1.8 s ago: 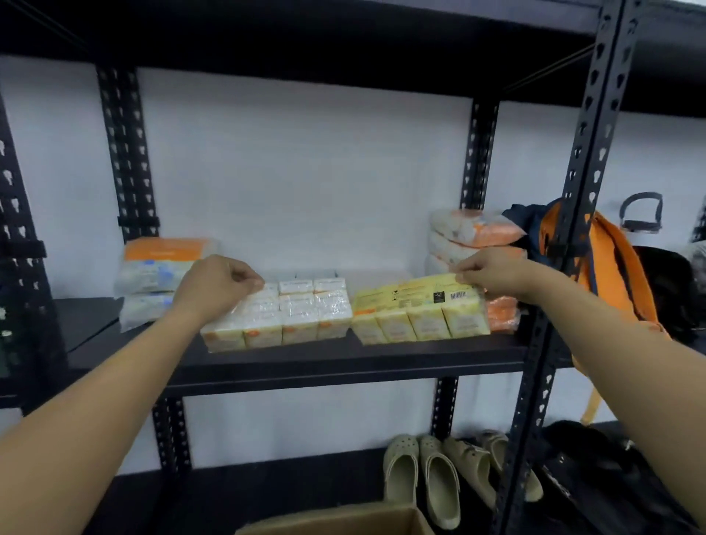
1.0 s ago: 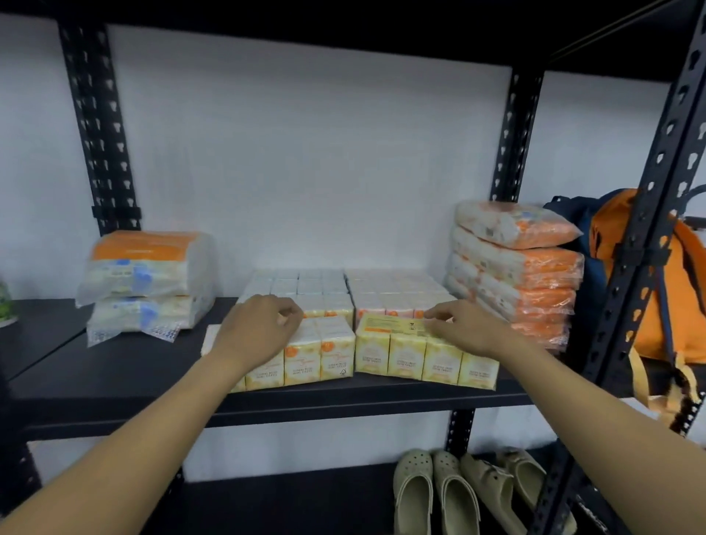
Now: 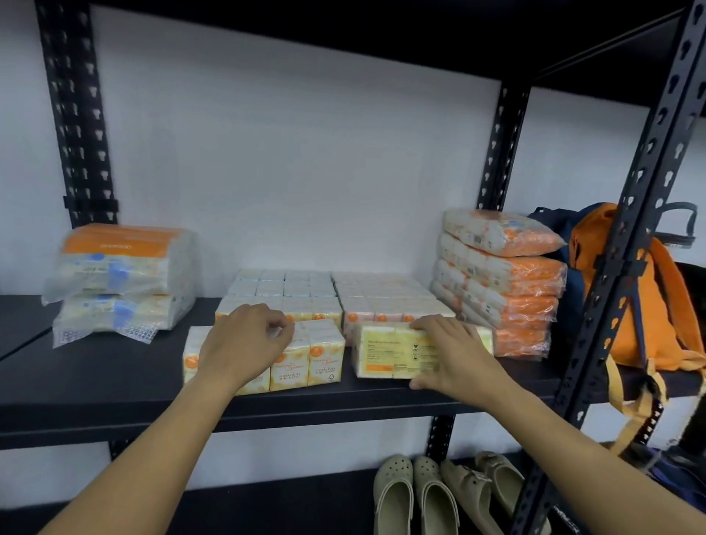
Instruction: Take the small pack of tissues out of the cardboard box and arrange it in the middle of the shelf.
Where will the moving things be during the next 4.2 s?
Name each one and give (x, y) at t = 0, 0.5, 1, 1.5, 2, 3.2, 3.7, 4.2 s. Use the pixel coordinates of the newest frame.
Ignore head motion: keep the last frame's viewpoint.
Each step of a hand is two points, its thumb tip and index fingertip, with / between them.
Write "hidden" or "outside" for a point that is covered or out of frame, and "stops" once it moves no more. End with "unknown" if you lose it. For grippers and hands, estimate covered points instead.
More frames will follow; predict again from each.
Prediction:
yellow and white tissue multipack: (265, 356) (265, 354) (265, 355) (266, 356) (266, 356) (266, 358) (276, 347) (278, 342)
yellow and white tissue multipack: (421, 351) (425, 358) (420, 337) (412, 349) (410, 343) stops
left hand: (291, 319)/(291, 326) (290, 320)/(292, 327) (290, 318)/(291, 324) (289, 318)/(291, 327) (290, 318)/(291, 324) (293, 372)/(285, 335) (302, 357)/(297, 325) (302, 351)/(298, 320)
right hand: (406, 384)/(411, 325) (404, 332)/(408, 318) (410, 336)/(407, 315) (399, 359)/(396, 321) (395, 352)/(391, 318) (377, 319)/(374, 303) stops

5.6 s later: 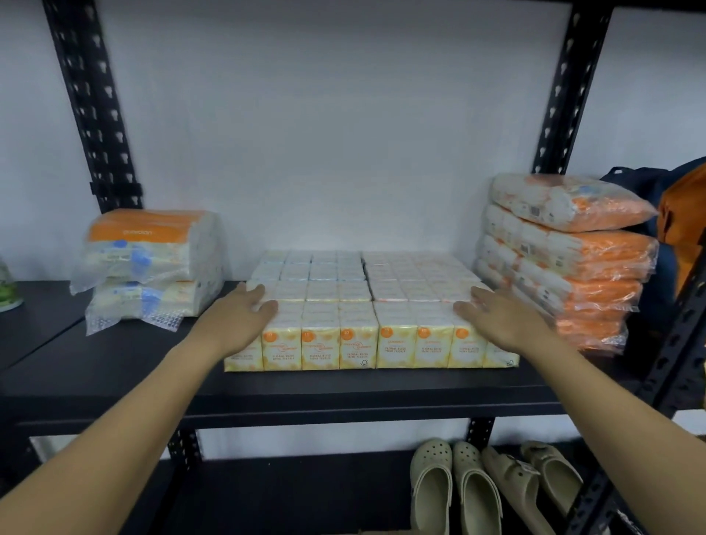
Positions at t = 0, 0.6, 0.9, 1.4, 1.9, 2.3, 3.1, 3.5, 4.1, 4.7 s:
left hand: (275, 300)/(264, 282) (287, 290)/(273, 282) (299, 277)/(286, 263) (304, 278)/(299, 271) (295, 264)/(287, 257) (294, 264)/(291, 258) (315, 262)/(304, 243) (329, 271)/(318, 256) (334, 309)/(327, 288) outside/(350, 492)
right hand: (455, 299)/(471, 288) (433, 295)/(445, 287) (434, 280)/(448, 264) (428, 278)/(437, 270) (417, 265)/(430, 257) (413, 266)/(426, 260) (404, 263)/(413, 245) (382, 271)/(390, 257) (386, 307)/(391, 287) outside/(396, 486)

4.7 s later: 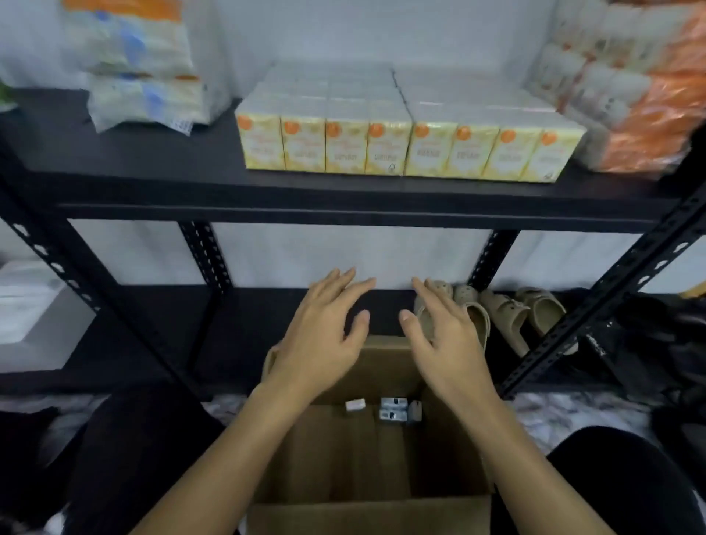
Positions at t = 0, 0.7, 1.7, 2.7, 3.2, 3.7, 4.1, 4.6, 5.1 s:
small blue tissue pack: (355, 405) (355, 405) (361, 411) (361, 400) (359, 397) (336, 356) (252, 282) (145, 141) (176, 158)
small blue tissue pack: (415, 411) (415, 411) (415, 411) (407, 404) (403, 400) (379, 349) (310, 276) (213, 147) (222, 162)
left hand: (366, 308)/(373, 274) (356, 402)/(356, 390) (362, 420)/(363, 412) (354, 397)/(355, 388) (350, 392)/(351, 383) (318, 344)/(320, 342) (219, 270)/(221, 261) (96, 104)/(96, 101) (133, 116)/(138, 115)
right hand: (405, 309)/(414, 276) (405, 410)/(411, 389) (411, 409)/(412, 390) (411, 402)/(413, 398) (407, 397)/(406, 387) (387, 362)/(391, 334) (318, 290)/(323, 257) (202, 147)/(223, 117) (194, 173)/(231, 149)

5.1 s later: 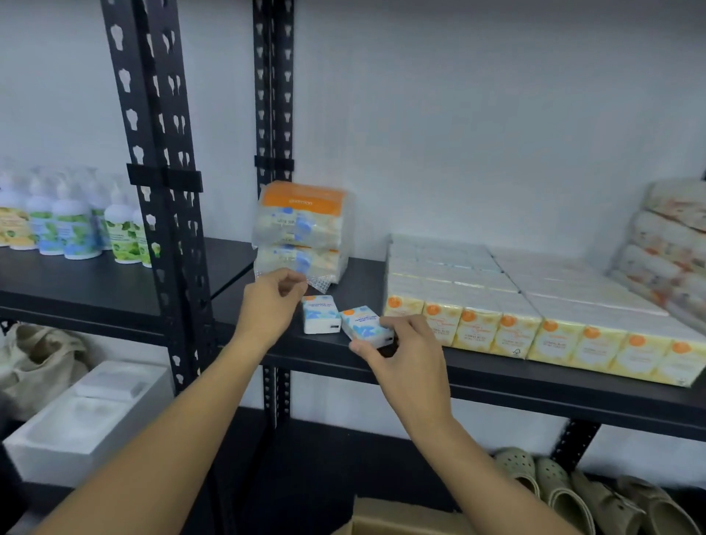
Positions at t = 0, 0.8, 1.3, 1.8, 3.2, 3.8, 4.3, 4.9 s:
small blue tissue pack: (321, 314) (318, 304) (322, 299) stops
small blue tissue pack: (366, 327) (354, 309) (353, 303) stops
left hand: (303, 283)/(307, 282) (315, 308)/(312, 290) (320, 303)/(317, 288) (323, 301)/(320, 287) (325, 299)/(327, 276) (427, 525)/(436, 513) outside outside
right hand: (354, 341)/(379, 319) (360, 318)/(361, 319) (358, 314)/(358, 311) (362, 313)/(358, 307) (369, 308)/(363, 283) outside outside outside

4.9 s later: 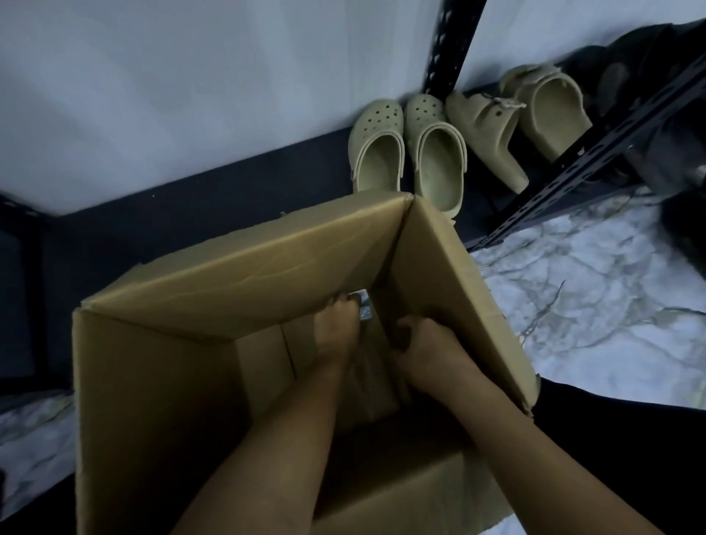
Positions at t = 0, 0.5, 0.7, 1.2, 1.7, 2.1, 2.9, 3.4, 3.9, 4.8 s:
small blue tissue pack: (363, 313) (336, 327) (314, 343) (307, 337) (302, 325) (296, 324) outside hidden hidden hidden
small blue tissue pack: (360, 297) (360, 297) (347, 303) (349, 300) (346, 304) (349, 317) (217, 247) hidden hidden hidden
left hand: (355, 312)/(356, 300) (335, 331)/(328, 320) (307, 345)/(301, 334) (293, 339)/(287, 327) (291, 323)/(285, 312) (282, 323)/(278, 314) outside unknown
right hand: (394, 343)/(394, 324) (368, 321)/(370, 310) (346, 317)/(350, 296) (360, 298)/(358, 293) (355, 294)/(357, 294) (362, 306)/(364, 307) (127, 346)/(126, 328) unknown

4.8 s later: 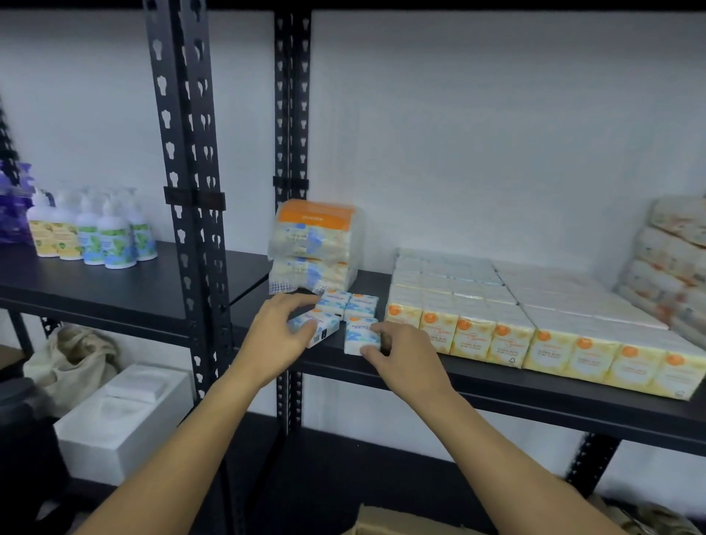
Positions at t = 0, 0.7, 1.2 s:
left hand: (311, 321)/(318, 297) (321, 336)/(316, 309) (324, 335)/(317, 308)

